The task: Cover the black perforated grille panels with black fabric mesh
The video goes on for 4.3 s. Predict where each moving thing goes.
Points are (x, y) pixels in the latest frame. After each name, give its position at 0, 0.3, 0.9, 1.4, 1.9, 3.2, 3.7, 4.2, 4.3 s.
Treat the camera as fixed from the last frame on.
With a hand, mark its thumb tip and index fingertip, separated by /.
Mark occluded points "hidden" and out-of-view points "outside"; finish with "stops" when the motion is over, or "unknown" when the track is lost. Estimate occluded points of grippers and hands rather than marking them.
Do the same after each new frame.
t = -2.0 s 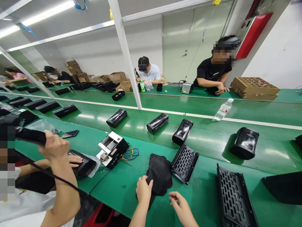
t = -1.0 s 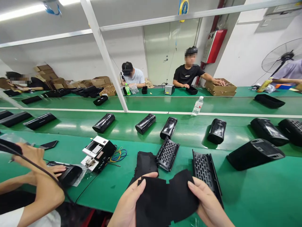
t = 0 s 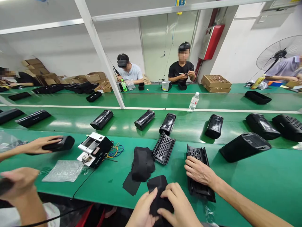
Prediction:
bunch of black fabric mesh sheets: (159, 194) (157, 190) (154, 185) (156, 187) (153, 179) hidden hidden (153, 167) (153, 167)
black fabric mesh sheet: hidden hidden hidden hidden (171, 165) (161, 179) (163, 177) (162, 149) (162, 149)
left hand: (158, 188)/(159, 190) (157, 186)/(161, 187) (154, 181)/(158, 186) (155, 181)/(159, 183) (147, 177)/(148, 178) (149, 171)/(153, 167) (148, 171)/(152, 168) (158, 154)/(158, 163) (157, 154)/(157, 162)
right hand: (187, 172)/(186, 174) (187, 169)/(189, 174) (161, 191)/(161, 189) (164, 180)/(165, 187) (182, 168)/(178, 169) (181, 170)/(174, 164) (179, 163)/(175, 165) (167, 140)/(167, 140) (166, 141)/(166, 140)

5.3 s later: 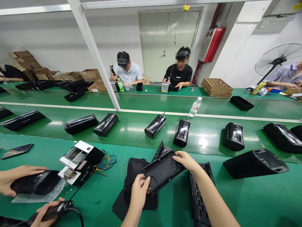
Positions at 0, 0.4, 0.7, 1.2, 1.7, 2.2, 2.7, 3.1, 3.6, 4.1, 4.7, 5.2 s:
bunch of black fabric mesh sheets: (149, 201) (149, 201) (149, 201) (149, 201) (149, 201) (149, 201) (149, 201) (149, 201) (149, 201) (141, 199) (139, 204) (140, 210)
black fabric mesh sheet: (163, 172) (174, 194) (180, 206) (191, 202) (206, 184) (239, 195) (241, 202) stops
black perforated grille panel: (163, 172) (173, 193) (179, 204) (190, 202) (206, 184) (239, 195) (241, 202) stops
stack of black grille panels: (203, 195) (203, 195) (203, 195) (203, 195) (203, 195) (208, 193) (206, 192) (189, 211) (182, 215) (185, 225) stops
left hand: (151, 177)/(147, 180) (150, 189)/(147, 184) (153, 198)/(147, 186) (164, 190)/(157, 179) (167, 178)/(165, 176) (201, 205)/(190, 193) (202, 209)/(198, 194) outside/(181, 211) (131, 201)/(126, 198) (137, 203)/(137, 204) (135, 205)/(134, 205) (131, 204)/(126, 195)
right hand: (173, 158)/(173, 160) (191, 173)/(184, 171) (204, 192)/(197, 177) (212, 197)/(203, 187) (231, 199)/(224, 189) (244, 210)/(247, 215) (217, 190)/(215, 185) (197, 213)/(197, 197) (189, 213)/(199, 196) (149, 213)/(146, 210) (151, 185)/(151, 191) (204, 167)/(201, 167)

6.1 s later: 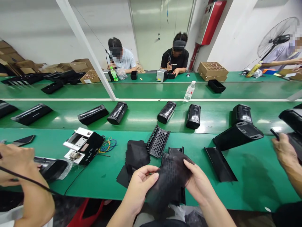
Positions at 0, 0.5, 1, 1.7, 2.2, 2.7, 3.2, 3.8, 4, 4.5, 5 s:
black fabric mesh sheet: (169, 179) (171, 182) (175, 150) (171, 181) (172, 179) (171, 194) (168, 209) (172, 171) (160, 182) (167, 179) (169, 181)
black perforated grille panel: hidden hidden (172, 177) (171, 180) (172, 178) (170, 189) (167, 199) (156, 179) (159, 179) (167, 176) (168, 179)
left hand: (158, 175)/(157, 171) (165, 192)/(165, 180) (161, 191)/(160, 185) (167, 203)/(165, 208) (169, 200)/(168, 210) (153, 185)/(149, 171) (136, 183)/(143, 176) (141, 168)/(147, 171) (148, 168)/(153, 175) (151, 172)/(147, 164) (149, 169)/(147, 164)
right hand: (183, 161)/(179, 156) (184, 161)/(180, 157) (179, 160)/(174, 152) (173, 166)/(170, 157) (176, 159)/(178, 158) (187, 161)/(185, 160) (187, 167)/(182, 163) (175, 156)/(175, 162) (155, 176)/(155, 173) (180, 163)/(183, 163) (187, 167)/(184, 160)

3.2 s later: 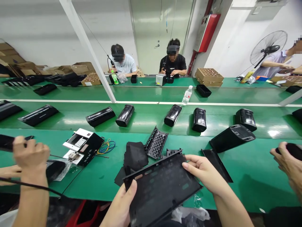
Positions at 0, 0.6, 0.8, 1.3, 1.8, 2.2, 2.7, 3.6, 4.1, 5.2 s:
bunch of black fabric mesh sheets: (138, 176) (138, 176) (138, 176) (138, 176) (138, 176) (138, 176) (138, 176) (132, 176) (143, 177) (147, 169)
black fabric mesh sheet: (163, 190) (168, 166) (157, 174) (164, 171) (164, 173) (168, 170) (188, 152) (198, 150) stops
black perforated grille panel: (163, 190) (154, 175) (156, 175) (164, 172) (164, 173) (167, 170) (188, 152) (198, 150) stops
left hand: (135, 178)/(141, 174) (140, 167)/(146, 171) (146, 166)/(151, 174) (149, 170)/(145, 163) (147, 168)/(145, 164) (150, 168)/(147, 158) (135, 167)/(133, 164) (133, 179)/(136, 174) (138, 179)/(138, 172) (142, 170)/(143, 173)
right hand: (182, 165)/(179, 162) (172, 155)/(173, 161) (153, 174)/(153, 171) (177, 162)/(180, 162) (183, 165)/(181, 160) (186, 170)/(185, 156) (198, 165)/(202, 165) (197, 161)/(202, 159) (155, 168)/(154, 166) (162, 161)/(161, 165)

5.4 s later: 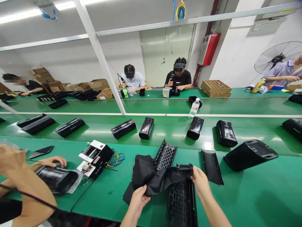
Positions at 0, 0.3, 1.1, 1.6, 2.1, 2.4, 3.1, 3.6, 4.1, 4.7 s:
bunch of black fabric mesh sheets: (158, 182) (156, 195) stops
black fabric mesh sheet: (182, 173) (200, 174) (180, 190) (181, 185) (174, 207) (173, 208) (176, 200) (183, 195) (185, 195) (212, 195)
black perforated grille panel: (179, 202) (179, 202) (178, 202) (178, 201) (172, 204) (172, 207) (175, 199) (181, 194) (183, 194) (211, 195)
left hand: (147, 185)/(148, 189) (146, 189)/(146, 195) (168, 186)/(168, 182) (167, 215)/(169, 213) (161, 202)/(163, 205) (156, 197)/(158, 200) (152, 183)/(148, 179) (156, 187)/(149, 174) (158, 183)/(155, 176) (144, 193)/(142, 187)
right hand: (193, 167)/(191, 169) (208, 165)/(206, 165) (194, 179)/(186, 177) (185, 197)/(180, 187) (181, 198)/(178, 182) (184, 193)/(186, 189) (195, 188)/(193, 190) (203, 188)/(197, 182) (205, 189)/(198, 183) (224, 216)/(225, 214)

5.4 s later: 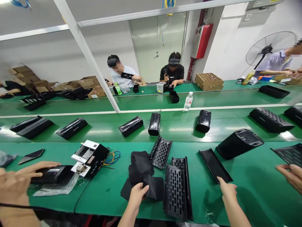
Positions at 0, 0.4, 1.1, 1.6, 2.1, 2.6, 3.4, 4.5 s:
bunch of black fabric mesh sheets: (152, 187) (149, 190) (151, 194) (150, 185) stops
black fabric mesh sheet: hidden hidden hidden (187, 164) (181, 177) (174, 195) (184, 176) (168, 182)
black perforated grille panel: (175, 192) (175, 192) (175, 192) (175, 192) (175, 192) (175, 192) (173, 196) (168, 185)
left hand: (150, 185)/(148, 189) (155, 185)/(153, 187) (152, 185)/(150, 191) (141, 183)/(140, 187) (155, 180)/(151, 169) (165, 193)/(165, 196) (166, 206)/(159, 205) (151, 178)/(153, 178)
right hand: (216, 175)/(223, 176) (152, 196)/(154, 195) (155, 186)/(157, 192) (199, 159)/(197, 162) unknown

